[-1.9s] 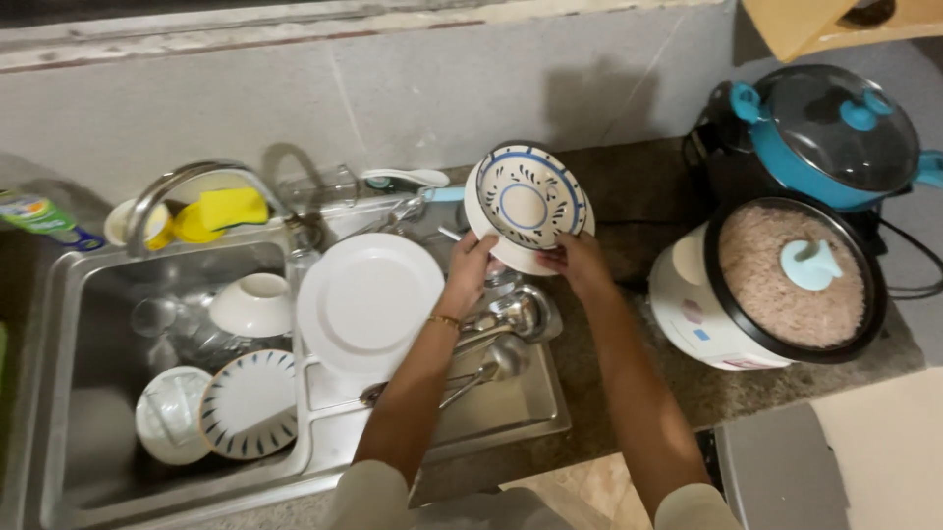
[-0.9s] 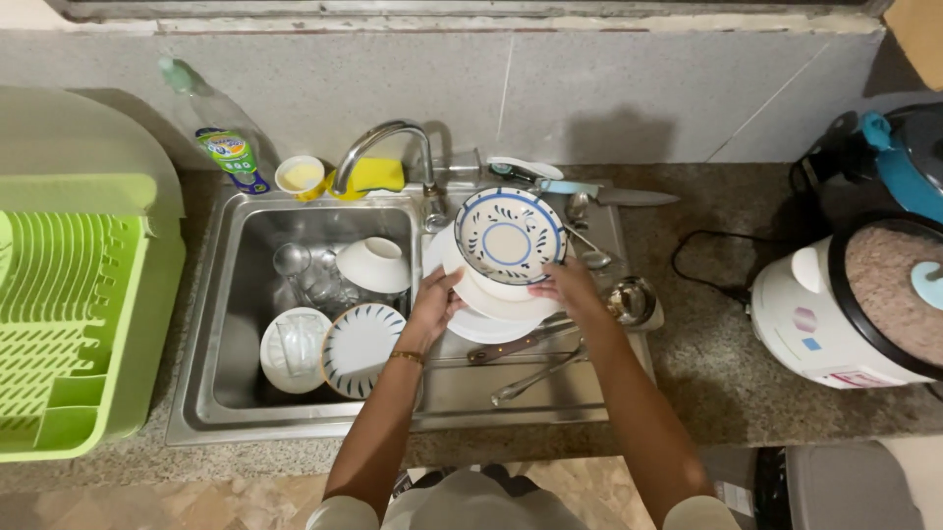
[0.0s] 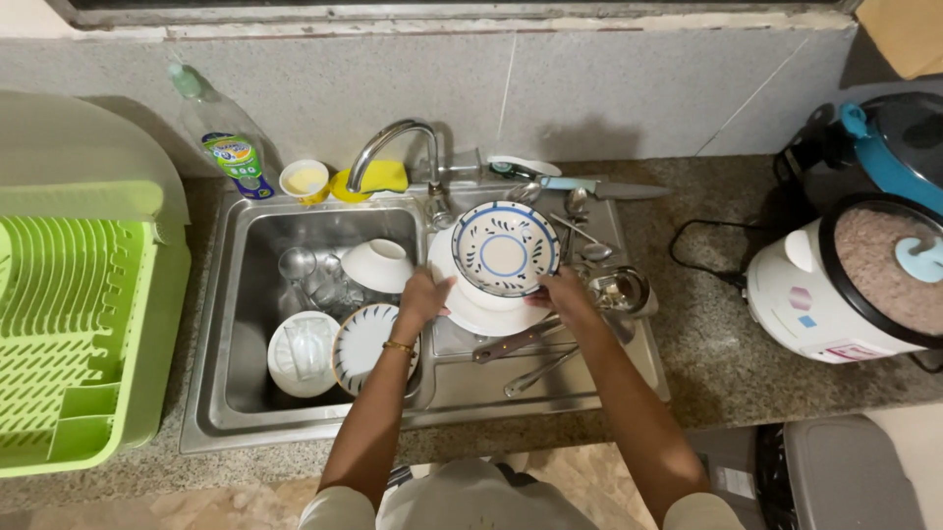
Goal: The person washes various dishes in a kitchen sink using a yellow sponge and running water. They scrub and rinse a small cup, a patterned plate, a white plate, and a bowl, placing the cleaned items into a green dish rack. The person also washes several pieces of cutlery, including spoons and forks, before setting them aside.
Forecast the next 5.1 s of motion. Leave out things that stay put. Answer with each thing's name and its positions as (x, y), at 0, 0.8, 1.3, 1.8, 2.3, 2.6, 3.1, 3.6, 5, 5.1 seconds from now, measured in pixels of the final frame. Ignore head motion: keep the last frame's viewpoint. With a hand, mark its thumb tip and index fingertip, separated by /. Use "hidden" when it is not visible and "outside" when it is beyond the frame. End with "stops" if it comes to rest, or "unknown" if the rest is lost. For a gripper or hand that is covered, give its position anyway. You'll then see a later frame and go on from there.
steel ladle: (566, 358) (566, 358) (566, 358) (566, 358) (588, 350) (607, 346) (615, 348) (617, 347) (622, 360) (621, 361)
wooden-handled serving utensil: (511, 343) (511, 343) (511, 343) (511, 343) (511, 343) (529, 348) (532, 347) (528, 349) hidden hidden
left hand: (454, 280)/(437, 284) (445, 270)/(440, 299) (454, 267)/(445, 269) (533, 304)/(536, 301) (583, 320)/(579, 316) (582, 322)/(577, 319) (581, 320)/(579, 317) (594, 331)/(584, 321) (589, 309)/(585, 300) (590, 310)/(587, 300)
right hand: (542, 278)/(547, 273) (539, 280)/(544, 274) (563, 288)/(565, 283) (586, 328)/(586, 323) (608, 327)/(611, 319) (616, 335)/(615, 322) (627, 336)/(626, 330) (627, 336)/(626, 331) (612, 330)/(610, 324) (613, 330)/(611, 324)

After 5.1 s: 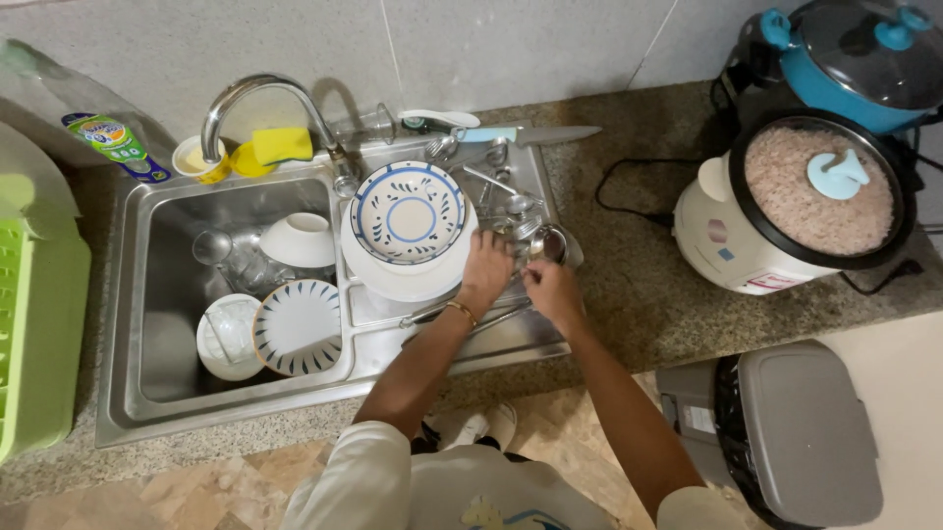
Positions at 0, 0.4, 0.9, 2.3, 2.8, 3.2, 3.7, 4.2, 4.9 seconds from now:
steel ladle: (523, 306) (527, 305) (501, 309) stops
steel spoon: hidden (521, 249) (418, 242) (322, 250) (330, 236) (344, 239) (333, 242) (341, 256) (333, 250)
steel fork: hidden hidden hidden hidden hidden (521, 229) (499, 234) (463, 222) (414, 224)
left hand: (504, 258)/(502, 249) (517, 236)/(511, 238) (446, 230)/(445, 226) (420, 240)/(424, 232) (450, 243)/(456, 233) (457, 245)/(460, 239) (454, 246)/(458, 239) (436, 244)/(442, 241) (394, 245)/(398, 241)
right hand: (523, 276)/(524, 270) (528, 264)/(529, 254) (455, 256)/(456, 248) (499, 240)/(500, 243) (486, 250)/(484, 246) (492, 250)/(502, 256) (505, 238)/(510, 239) (467, 218)/(467, 211) (442, 227)/(441, 226)

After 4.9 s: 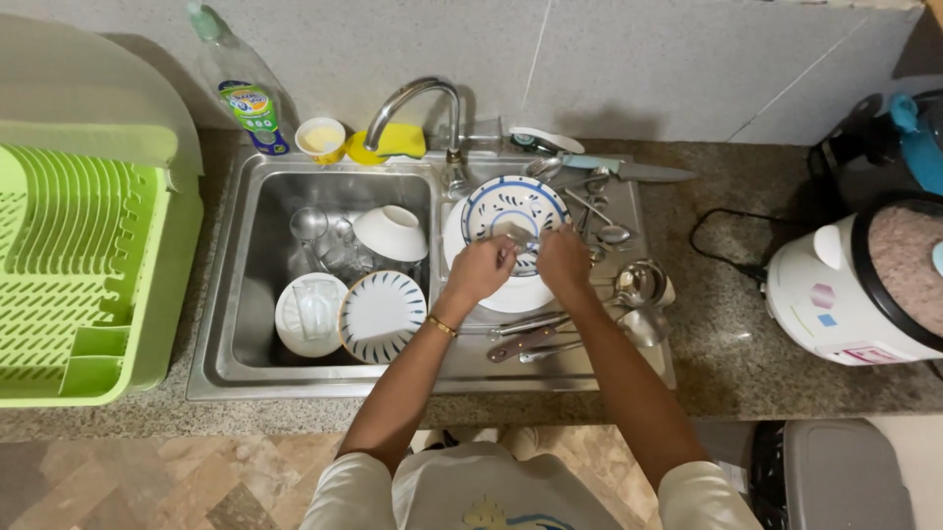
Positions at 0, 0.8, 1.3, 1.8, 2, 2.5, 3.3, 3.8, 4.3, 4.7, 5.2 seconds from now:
steel spoon: hidden hidden hidden hidden hidden (591, 262) (585, 239) (529, 226) (520, 243) (511, 247) (517, 240)
left hand: (512, 255)/(513, 252) (550, 262)/(552, 256) (574, 256)/(574, 251) (579, 259)/(579, 254) (575, 260)/(575, 257) (583, 263)/(585, 259) (584, 254)/(584, 245) (530, 239)/(529, 234) (512, 244)/(511, 244) (509, 241)/(509, 243) (568, 246)/(568, 242)
right hand: (546, 246)/(543, 244) (595, 252)/(598, 248) (585, 258)/(592, 244) (594, 259)/(594, 255) (589, 261)/(588, 256) (611, 261)/(609, 260) (581, 229)/(588, 213) (542, 252)/(537, 241) (525, 262)/(522, 252) (523, 258)/(520, 256) (594, 255)/(594, 254)

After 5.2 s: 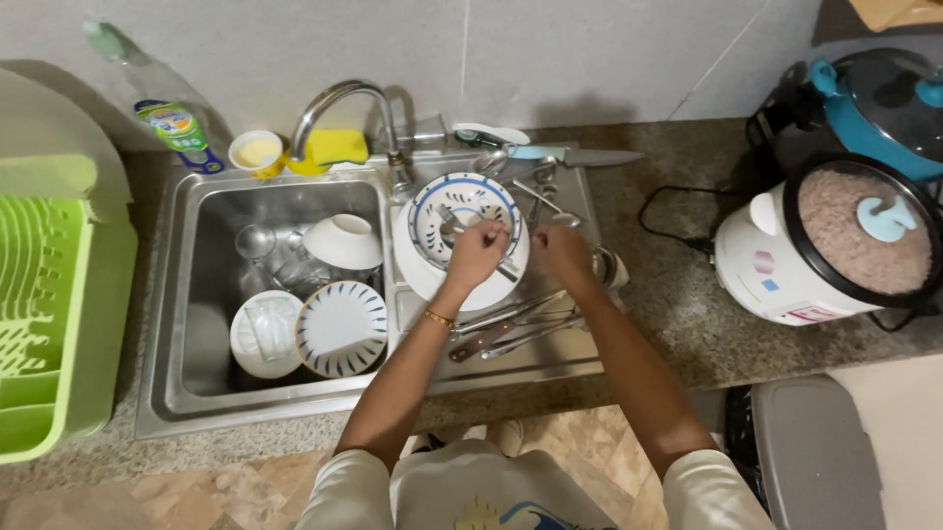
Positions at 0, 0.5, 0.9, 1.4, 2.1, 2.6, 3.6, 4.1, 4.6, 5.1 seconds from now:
steel fork: hidden hidden hidden (537, 230) (578, 183) (508, 205) (467, 214) (480, 219) stops
steel spoon: (550, 206) (550, 206) (550, 206) (550, 206) (550, 206) (550, 206) (550, 206) (550, 206) (550, 206) (561, 224)
left hand: (506, 236)/(508, 232) (526, 224)/(528, 221) (528, 222)/(530, 218) (539, 228)/(535, 232) (571, 220)/(561, 229) (513, 224)/(519, 225) (489, 225)/(490, 223) (531, 219)/(532, 217) (549, 219)/(548, 222) (548, 217)/(544, 223)
right hand: (537, 242)/(537, 242) (552, 238)/(560, 244) (552, 242)/(555, 248) (545, 244)/(552, 247) (582, 212)/(580, 209) (529, 234)/(523, 218) (498, 243)/(499, 233) (562, 225)/(561, 220) (578, 225)/(577, 222) (563, 232)/(570, 232)

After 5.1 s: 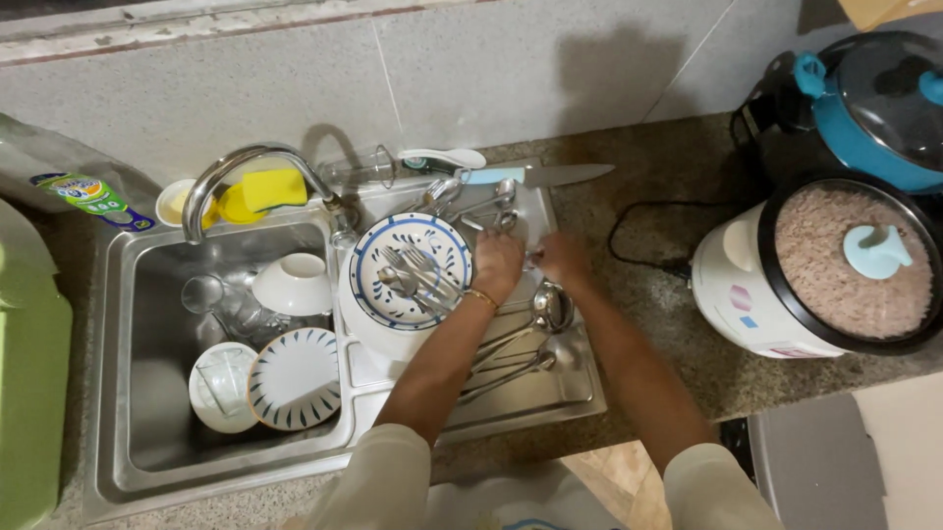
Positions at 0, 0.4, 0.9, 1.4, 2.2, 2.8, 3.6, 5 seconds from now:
steel spoon: (528, 253) (531, 256) (532, 226) (428, 206) (389, 267) (408, 268) (389, 262) (389, 262)
steel fork: hidden hidden hidden hidden (509, 254) (509, 254) (518, 260) (493, 226)
left hand: (510, 251)/(508, 254) (508, 251)/(509, 253) (525, 235)/(522, 234) (439, 219)/(439, 218) (387, 273)/(383, 268) (435, 271)/(436, 264) (509, 273)/(501, 278) (499, 241)/(489, 221)
right hand: (532, 260)/(541, 258) (540, 255)/(539, 255) (543, 217)/(544, 205) (451, 233)/(449, 225) (407, 284)/(405, 275) (447, 272)/(451, 266) (527, 253)/(537, 255) (495, 213)/(506, 207)

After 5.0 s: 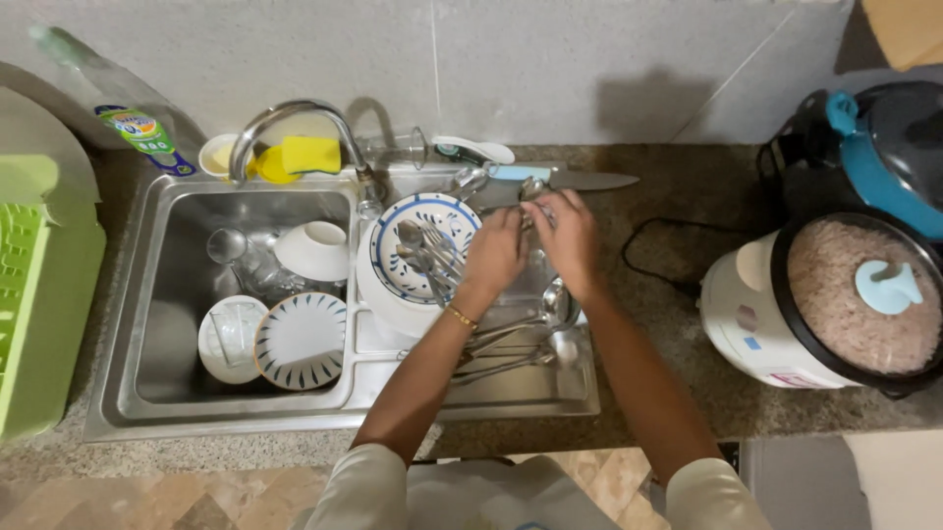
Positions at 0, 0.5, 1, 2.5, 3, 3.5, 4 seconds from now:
steel fork: (526, 218) (452, 213) (424, 241) (430, 237) stops
steel spoon: (524, 223) (524, 223) (524, 223) (529, 222) (530, 215) (514, 204) (442, 234)
left hand: (527, 235)/(520, 215) (465, 226)/(465, 229) (435, 259)/(442, 262) (504, 237)/(509, 231) (516, 239)/(519, 234) (508, 234)/(511, 233) (440, 250)/(441, 252)
right hand: (528, 207)/(540, 203) (454, 202)/(460, 182) (448, 246)/(445, 232) (531, 226)/(534, 236) (526, 234)/(539, 240) (522, 224)/(524, 222) (468, 256)/(464, 244)

